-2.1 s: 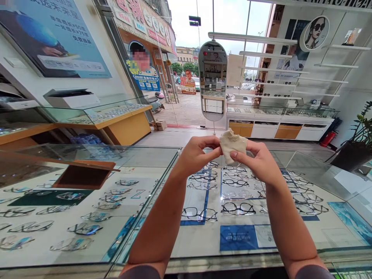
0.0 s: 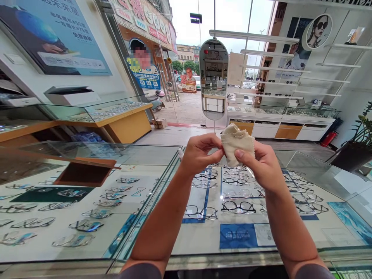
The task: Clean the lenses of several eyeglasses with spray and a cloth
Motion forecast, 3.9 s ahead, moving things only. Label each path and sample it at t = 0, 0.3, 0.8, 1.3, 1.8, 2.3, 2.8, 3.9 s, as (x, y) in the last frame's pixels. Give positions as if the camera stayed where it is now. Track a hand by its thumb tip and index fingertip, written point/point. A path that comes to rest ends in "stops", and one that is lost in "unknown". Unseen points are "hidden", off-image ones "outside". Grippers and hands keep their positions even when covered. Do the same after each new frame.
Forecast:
beige cleaning cloth: (237, 143) (236, 142) (240, 139) (241, 138) (220, 133) (225, 138) (203, 126) (213, 145)
clear-framed eyeglasses: (229, 159) (228, 157) (231, 153) (235, 157) (231, 154) (231, 159) (230, 152) (237, 161)
left hand: (231, 153)/(222, 151) (228, 146)/(218, 149) (223, 136)/(217, 145) (228, 136)/(228, 139) (222, 129)/(223, 128) (233, 145)/(227, 137) (202, 120)/(208, 121) (236, 167)/(230, 134)
right hand: (234, 151)/(227, 152) (231, 151)/(227, 155) (235, 144)/(229, 144) (236, 142)/(232, 142) (231, 147)/(233, 147) (227, 153)/(235, 162) (233, 146)/(236, 154) (241, 157)/(245, 165)

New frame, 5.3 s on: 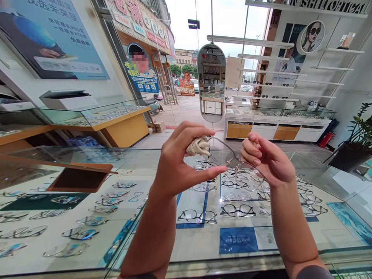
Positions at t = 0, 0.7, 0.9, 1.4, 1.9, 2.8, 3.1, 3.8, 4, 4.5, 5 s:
beige cleaning cloth: (199, 147) (198, 146) (196, 145) (196, 145) (179, 139) (191, 142) (194, 145) (199, 150) (199, 152) (202, 153) (203, 153)
clear-framed eyeglasses: (232, 160) (234, 161) (234, 160) (233, 160) (226, 141) (230, 133) (233, 132) (234, 133) stops
left hand: (228, 166)/(217, 135) (227, 163)/(214, 136) (227, 162)/(213, 135) (227, 163)/(212, 134) (220, 149)/(192, 121) (224, 144)/(200, 122) (222, 142)/(205, 124) (226, 144)/(208, 128) (224, 143)/(207, 127) (226, 144)/(211, 127) (226, 143)/(212, 126)
right hand: (256, 136)/(255, 142) (250, 157)/(258, 140) (249, 156)/(260, 141) (249, 155)/(263, 141) (260, 138)/(278, 139) (252, 147)/(261, 124) (255, 144)/(262, 123) (254, 147)/(261, 122) (254, 148)/(261, 123) (252, 146)/(258, 126) (252, 146)/(257, 126)

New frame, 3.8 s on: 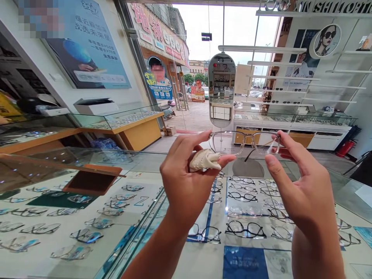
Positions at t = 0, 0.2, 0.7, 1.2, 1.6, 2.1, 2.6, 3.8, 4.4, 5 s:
beige cleaning cloth: (205, 160) (205, 162) (207, 163) (208, 164) (206, 163) (195, 155) (192, 152) (192, 151) (202, 160) (203, 154)
clear-framed eyeglasses: (244, 142) (244, 142) (246, 143) (246, 143) (244, 142) (238, 139) (236, 139) (235, 141) (240, 138) (243, 137)
left hand: (234, 154)/(215, 135) (232, 153)/(214, 134) (235, 153)/(218, 134) (234, 153)/(219, 133) (235, 153)/(217, 133) (224, 148)/(208, 131) (220, 146)/(206, 129) (219, 147)/(206, 129) (230, 151)/(212, 134) (229, 148)/(213, 131)
right hand: (267, 158)/(275, 129) (267, 159)/(275, 130) (264, 157)/(272, 133) (264, 156)/(270, 134) (263, 157)/(269, 134) (264, 157)/(269, 131) (265, 158)/(269, 129) (264, 161)/(267, 133) (267, 153)/(268, 129) (269, 152)/(272, 127)

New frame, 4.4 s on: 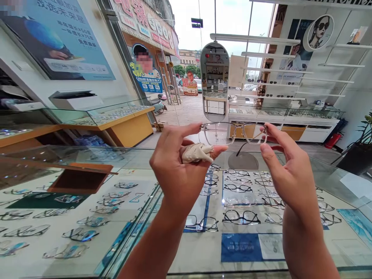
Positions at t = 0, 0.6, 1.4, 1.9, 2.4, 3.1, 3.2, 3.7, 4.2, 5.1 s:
beige cleaning cloth: (197, 153) (198, 148) (200, 144) (202, 150) (204, 152) (205, 152) (206, 151) (207, 152) (209, 153) (205, 159)
clear-framed eyeglasses: (235, 131) (238, 130) (234, 129) (234, 126) (234, 129) (238, 130) (239, 129) (239, 130) (244, 134) (243, 137)
left hand: (225, 144)/(207, 127) (224, 141)/(207, 124) (225, 137)/(207, 116) (227, 140)/(196, 115) (232, 142)/(199, 118) (232, 143)/(201, 119) (230, 143)/(200, 119) (228, 149)/(200, 121) (232, 147)/(206, 121) (238, 152)/(205, 128)
right hand: (261, 144)/(262, 121) (263, 143)/(266, 119) (256, 150)/(267, 114) (276, 142)/(273, 112) (277, 136)/(268, 116) (283, 135)/(273, 123) (283, 134)/(274, 124) (284, 133)/(276, 128) (287, 131)/(279, 129) (285, 132)/(279, 133)

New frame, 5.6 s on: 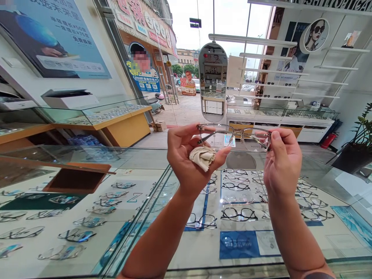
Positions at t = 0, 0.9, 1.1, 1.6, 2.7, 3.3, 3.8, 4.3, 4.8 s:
beige cleaning cloth: (202, 157) (212, 162) (213, 163) (217, 171) hidden hidden (198, 181) (195, 169) (209, 170)
clear-framed eyeglasses: (235, 136) (238, 155) (238, 155) (233, 160) (205, 179) hidden hidden hidden hidden
thin dark-rimmed eyeglasses: hidden hidden hidden hidden hidden (205, 189) (210, 178) (213, 165) (221, 166)
left hand: (235, 153)/(200, 129) (223, 140)/(230, 148) (226, 143)/(231, 151) (230, 145)/(232, 163) (202, 173)/(200, 175) (203, 188)/(204, 189) (204, 183)/(204, 185) (207, 166)/(206, 168) (220, 167)/(216, 169)
right hand: (273, 131)/(268, 132) (232, 164)/(229, 138) (234, 160)/(230, 143) (241, 157)/(234, 153) (210, 191)/(209, 193) (207, 197)/(206, 197) (216, 172)/(218, 177) (231, 163)/(233, 174) (221, 174)/(223, 174)

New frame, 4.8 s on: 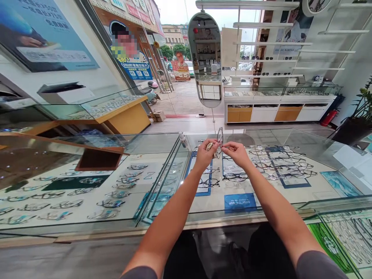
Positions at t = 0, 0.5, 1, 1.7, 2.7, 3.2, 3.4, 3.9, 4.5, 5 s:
beige cleaning cloth: (209, 146) (211, 150) (212, 148) (217, 153) (206, 145) (212, 147) (208, 146) hidden hidden hidden
thin dark-rimmed eyeglasses: (220, 142) (221, 140) (223, 137) (227, 140) (225, 139) (222, 142) (222, 141) (229, 137) (227, 140) (227, 140)
left hand: (219, 142)/(216, 145) (221, 150)/(219, 143) (223, 147)/(220, 140) (227, 154)/(226, 148) (218, 144)/(215, 140) (222, 148)/(222, 143) (217, 143)/(218, 138) (183, 142)/(182, 145) (196, 144)/(188, 137) (195, 143)/(189, 138)
right hand: (220, 147)/(223, 149) (222, 147)/(225, 147) (238, 135)/(238, 137) (232, 139)/(244, 128) (237, 147)/(233, 140) (218, 153)/(217, 142) (217, 151)/(218, 139) (222, 145)/(224, 135) (220, 146)/(221, 137) (220, 146)/(221, 137)

